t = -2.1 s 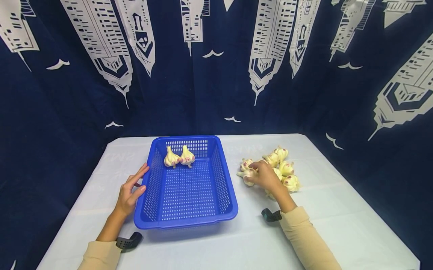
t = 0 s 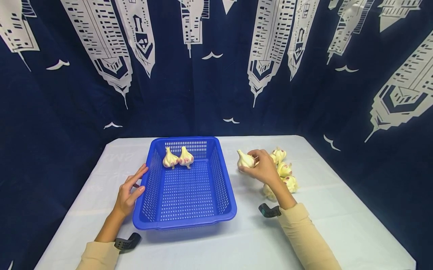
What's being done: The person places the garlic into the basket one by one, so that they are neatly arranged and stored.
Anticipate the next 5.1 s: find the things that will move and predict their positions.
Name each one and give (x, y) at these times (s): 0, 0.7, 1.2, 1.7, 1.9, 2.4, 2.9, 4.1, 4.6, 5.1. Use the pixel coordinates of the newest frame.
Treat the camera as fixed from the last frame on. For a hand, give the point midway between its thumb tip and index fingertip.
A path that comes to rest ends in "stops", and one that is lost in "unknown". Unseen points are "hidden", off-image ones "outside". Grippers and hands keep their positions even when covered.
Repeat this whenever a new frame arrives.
garlic bulb: (247, 160) (234, 154) (223, 150) (211, 145) (206, 143) (198, 139) (193, 141) (198, 153) (198, 156) (197, 157)
right hand: (249, 162) (239, 155) (229, 151) (216, 146) (211, 145) (204, 140) (198, 142) (205, 153) (205, 158) (206, 158)

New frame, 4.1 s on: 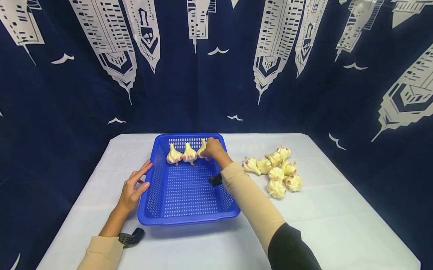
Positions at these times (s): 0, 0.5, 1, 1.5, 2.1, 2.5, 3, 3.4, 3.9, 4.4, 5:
right hand: (209, 151) (209, 155) (210, 156) (209, 147) (210, 142) (213, 140) (218, 140) (231, 142) (248, 145) (262, 155) (276, 168)

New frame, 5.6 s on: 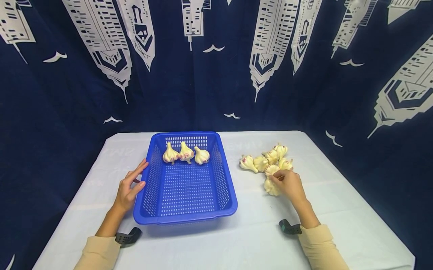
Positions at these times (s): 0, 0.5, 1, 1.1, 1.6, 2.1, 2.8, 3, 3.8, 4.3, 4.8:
garlic bulb: (273, 186) (272, 189) (272, 190) (273, 190) (274, 186) (274, 176) (263, 167) (260, 164) (248, 157) (238, 154) (229, 152)
right hand: (277, 178) (276, 183) (275, 183) (275, 183) (277, 181) (275, 173) (265, 166) (264, 164) (253, 157) (244, 155) (235, 152)

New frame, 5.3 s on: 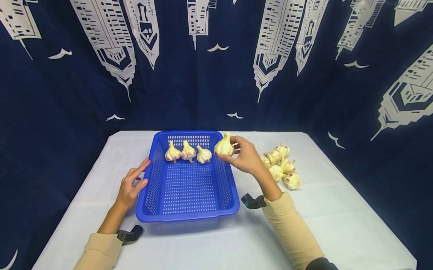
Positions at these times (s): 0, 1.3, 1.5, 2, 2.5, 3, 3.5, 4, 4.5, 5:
garlic bulb: (224, 148) (204, 141) (201, 141) (187, 141) (175, 144) (168, 148) (171, 158) (172, 164) stops
right hand: (229, 149) (210, 143) (205, 143) (192, 143) (180, 145) (172, 149) (176, 161) (177, 165) (178, 162) (178, 160)

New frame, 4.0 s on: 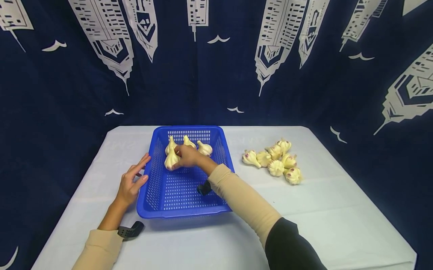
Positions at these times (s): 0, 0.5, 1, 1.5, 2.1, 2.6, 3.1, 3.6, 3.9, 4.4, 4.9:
garlic bulb: (172, 160) (172, 158) (173, 158) (177, 161) (180, 167) stops
right hand: (177, 161) (178, 158) (178, 156) (180, 147) (184, 147) (196, 143) (216, 142) (235, 142) (244, 142) (254, 145) (253, 148)

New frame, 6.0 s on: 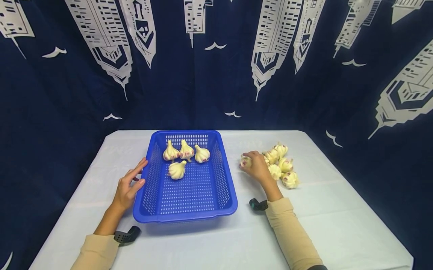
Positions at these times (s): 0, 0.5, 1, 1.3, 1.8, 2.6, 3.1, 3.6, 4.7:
garlic bulb: (246, 162) (245, 162) (244, 162) (243, 158) (242, 152) (232, 143) (222, 147) (215, 148) (192, 143)
right hand: (247, 161) (247, 161) (247, 161) (246, 156) (244, 151) (233, 143) (222, 147) (219, 151) (197, 145)

